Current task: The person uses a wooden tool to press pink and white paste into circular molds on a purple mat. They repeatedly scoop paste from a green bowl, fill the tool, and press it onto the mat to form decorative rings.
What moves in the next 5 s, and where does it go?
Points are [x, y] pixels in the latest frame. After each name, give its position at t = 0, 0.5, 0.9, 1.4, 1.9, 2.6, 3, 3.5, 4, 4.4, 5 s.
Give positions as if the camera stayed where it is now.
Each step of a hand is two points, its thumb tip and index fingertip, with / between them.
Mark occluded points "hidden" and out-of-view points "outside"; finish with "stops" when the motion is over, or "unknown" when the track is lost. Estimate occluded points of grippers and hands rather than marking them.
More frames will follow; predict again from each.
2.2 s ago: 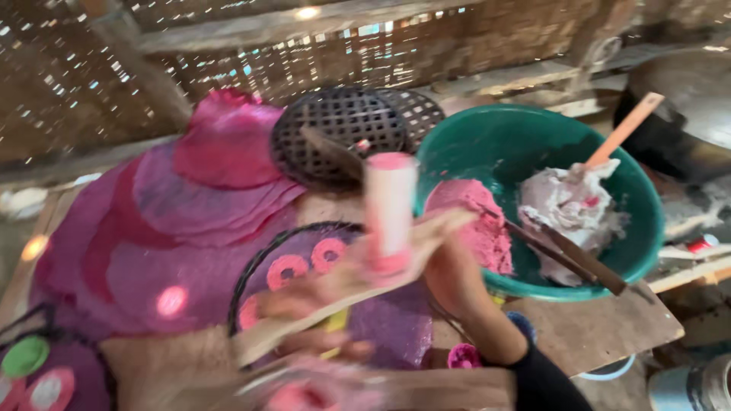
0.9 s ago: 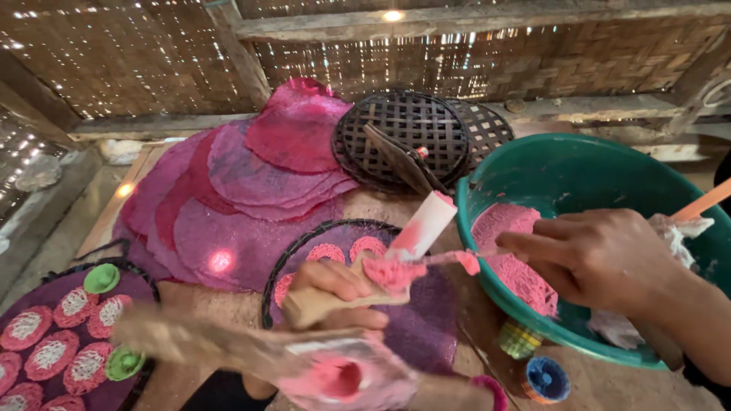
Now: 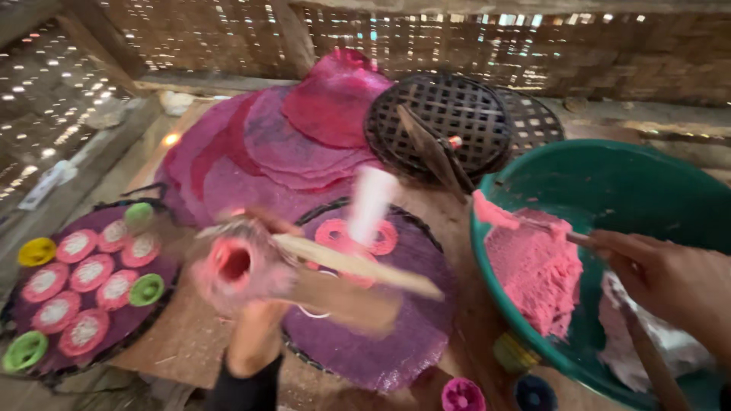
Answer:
wooden plunger with white piston: [354, 260] [292, 232] [273, 238] [310, 221] [380, 216] [327, 192] [329, 191] [340, 266] [431, 337] [441, 319] [359, 326]
wooden press with brass nozzle: [242, 268] [278, 323] [269, 323] [300, 304] [395, 271] [381, 237] [372, 232] [261, 218] [293, 221] [320, 318] [328, 347]
wooden-handled spatula for pink paste: [565, 235] [592, 236] [598, 240] [571, 294] [525, 340] [458, 313] [461, 283] [594, 321] [630, 361] stops
left hand: [275, 258]/[273, 233] [249, 282]/[237, 255] [248, 285]/[237, 257] [308, 265]/[292, 242] [414, 277]/[390, 243] [392, 238]/[386, 216] [387, 214]/[364, 194] [329, 250]/[313, 226] [319, 233]/[320, 219] [339, 318]/[333, 304] [342, 362]/[336, 356]
right hand: [608, 263]/[589, 240] [605, 246]/[598, 244] [600, 244]/[581, 239] [582, 303]/[567, 285] [545, 368]/[531, 377] [460, 362]/[469, 333] [455, 321]/[462, 306] [560, 314]/[562, 302] [484, 328]/[425, 310] [423, 359]/[455, 277] [358, 383]/[373, 318]

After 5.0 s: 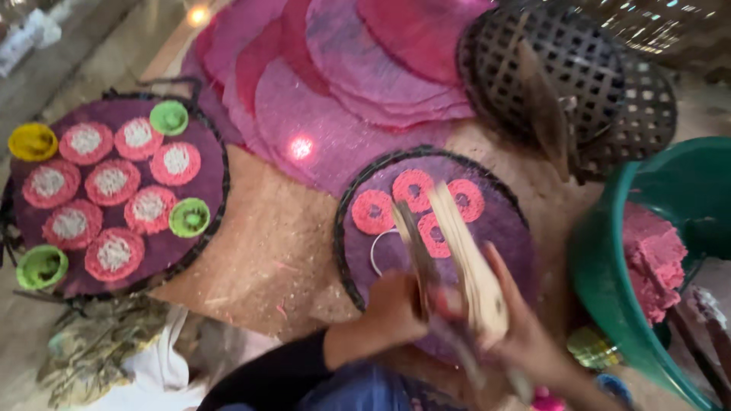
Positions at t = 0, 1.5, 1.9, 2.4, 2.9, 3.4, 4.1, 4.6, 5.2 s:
wooden plunger with white piston: [474, 280] [426, 223] [416, 209] [420, 225] [395, 185] [290, 190] [294, 180] [294, 182] [342, 202]
wooden press with brass nozzle: [429, 291] [401, 237] [393, 226] [396, 238] [368, 208] [289, 228] [296, 216] [300, 216] [339, 238]
white ring mold: [392, 253] [392, 253] [392, 253] [392, 253] [392, 253] [388, 247] [389, 254] [396, 256] [421, 297]
left hand: [447, 311]/[437, 302] [328, 147]/[338, 157] [318, 130]/[328, 142] [304, 144]/[337, 136] [402, 218]/[394, 189] [330, 215]/[298, 179] [329, 205]/[315, 185] [328, 206]/[313, 182] [374, 236]/[361, 207]
right hand: [480, 340]/[483, 273] [466, 243]/[479, 277] [443, 230]/[468, 249] [452, 247]/[470, 277] [445, 229]/[427, 226] [374, 242]/[377, 227] [387, 232]/[389, 217] [396, 279]/[400, 226] [426, 315]/[451, 259]

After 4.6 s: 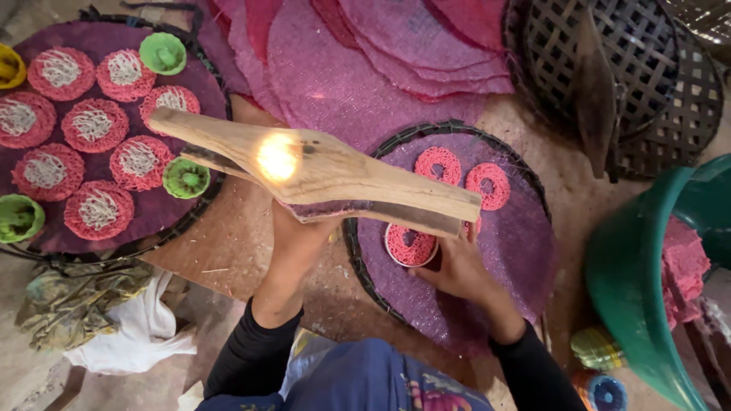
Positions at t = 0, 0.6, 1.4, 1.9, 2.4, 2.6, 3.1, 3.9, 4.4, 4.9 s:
wooden plunger with white piston: [314, 169] [370, 197] [659, 317] [531, 263] [489, 271] [475, 268] [476, 272] [453, 270] [498, 270] [373, 224]
wooden press with brass nozzle: [320, 210] [364, 239] [585, 303] [494, 260] [458, 280] [448, 278] [449, 284] [428, 276] [467, 278] [364, 255]
white ring mold: [411, 242] [434, 289] [430, 284] [430, 284] [430, 284] [430, 284] [430, 284] [430, 284] [433, 285] [437, 286]
round woven tray with purple mat: [449, 234] [449, 234] [461, 236] [467, 231] stops
left hand: [353, 201]/[336, 171] [404, 240]/[391, 204] [376, 265]/[358, 257] [396, 186]/[376, 154] [405, 163]/[415, 194] [392, 171]/[398, 195] [386, 178]/[389, 201] [362, 172]/[365, 202] [469, 279]/[475, 225] [406, 246]/[394, 217]
right hand: [413, 272]/[423, 217] [444, 316]/[477, 259] [557, 377]/[524, 320] [512, 345]/[510, 311] [529, 310]/[508, 321] [506, 304]/[499, 319] [501, 303]/[519, 338] [473, 301]/[500, 320] [528, 326]/[513, 331] [432, 318]/[457, 263]

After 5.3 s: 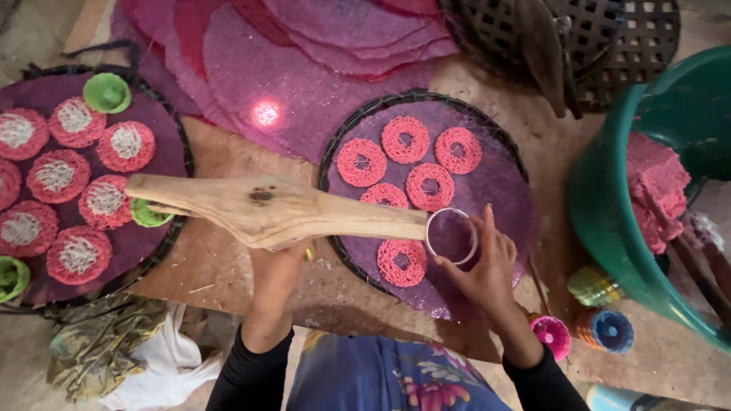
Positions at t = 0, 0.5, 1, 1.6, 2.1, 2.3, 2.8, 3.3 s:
wooden plunger with white piston: [272, 210] [253, 203] [147, 206] [183, 193] [356, 296] [492, 309] [574, 352] [575, 226]
wooden press with brass nozzle: [274, 242] [265, 236] [187, 234] [186, 229] [312, 268] [418, 287] [447, 286] [484, 336]
white ring mold: [451, 236] [385, 186] stops
round woven tray with purple mat: [426, 205] [426, 205] [427, 212] [415, 190] [414, 181] stops
left hand: [315, 224]/[298, 202] [305, 217]/[275, 190] [217, 212]/[174, 190] [241, 208]/[219, 177] [375, 317]/[386, 302] [441, 283]/[446, 271] [424, 309]/[420, 288] [491, 319]/[537, 294]
right hand: [433, 265]/[487, 207] [518, 184]/[548, 170] [530, 176]/[520, 176] [447, 285]/[448, 270] [501, 310]/[475, 304] [600, 165]/[568, 149] [569, 330]/[596, 294] [669, 189]/[631, 166]

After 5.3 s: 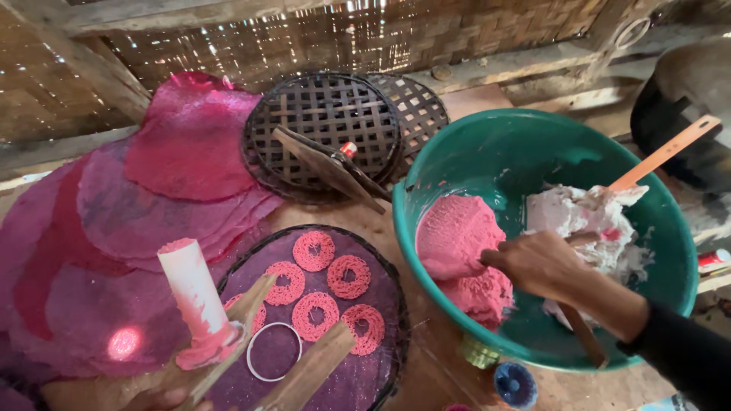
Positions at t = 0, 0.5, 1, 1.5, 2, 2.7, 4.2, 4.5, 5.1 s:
wooden plunger with white piston: [214, 342] [181, 375] [177, 366] [212, 321] [201, 343] [158, 339] [165, 327] [210, 317] [373, 398]
wooden press with brass nozzle: [291, 390] [264, 410] outside [270, 382] [283, 394] [215, 367] [241, 343] [170, 379] [197, 357]
wooden-handled spatula for pink paste: [503, 256] [468, 210] [477, 175] [483, 297] [348, 390] [291, 366] [330, 405] [495, 285] [519, 321]
left hand: [200, 391]/[208, 395] [192, 404]/[194, 410] outside [279, 373]/[255, 354] [297, 368]/[256, 348] [208, 376]/[209, 346] [211, 341]/[219, 310] [174, 388]/[191, 347] [210, 366]/[222, 332]
right hand: [501, 263]/[487, 257] [470, 210]/[474, 213] [473, 184]/[474, 187] [516, 315]/[505, 290] [392, 410]/[354, 361] [339, 402]/[318, 373] outside/[379, 394] [513, 305]/[510, 299] [412, 386]/[374, 354]

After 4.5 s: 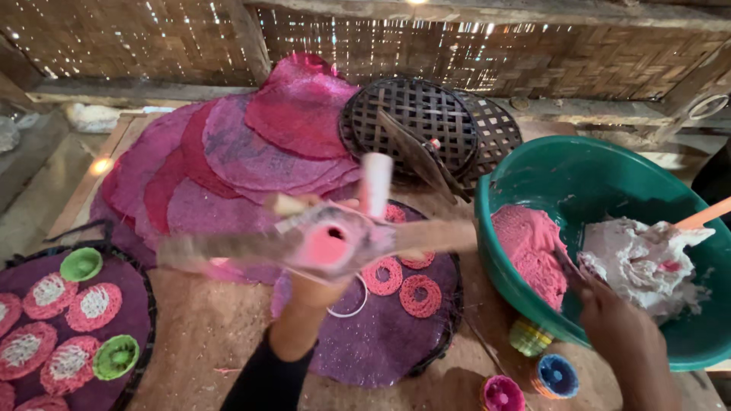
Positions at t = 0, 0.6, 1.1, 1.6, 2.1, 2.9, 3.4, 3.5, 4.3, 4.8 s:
wooden plunger with white piston: [368, 205] [451, 328] [482, 321] [423, 338] [398, 256] [366, 279] [380, 277] [380, 275] [366, 284] [364, 265]
wooden press with brass nozzle: [329, 242] [331, 245] [355, 332] [388, 360] [360, 281] [341, 294] [359, 294] [361, 292] [346, 299] [332, 289]
wooden-handled spatula for pink paste: [573, 272] [596, 309] stops
left hand: [334, 247]/[344, 226] [342, 252]/[351, 234] [388, 351]/[378, 322] [398, 378]/[389, 366] [245, 224]/[300, 171] [266, 220]/[277, 221] [292, 226]/[298, 227] [292, 223]/[299, 224] [258, 228]/[291, 215] [365, 309]/[355, 289]
right hand: [581, 300]/[577, 298] [495, 321]/[454, 298] [461, 381]/[482, 283] [415, 397]/[427, 309] [488, 322]/[461, 309] [420, 301]/[430, 315] [420, 296]/[443, 323] [418, 297]/[445, 319] [420, 309]/[440, 333] [414, 294]/[397, 292]

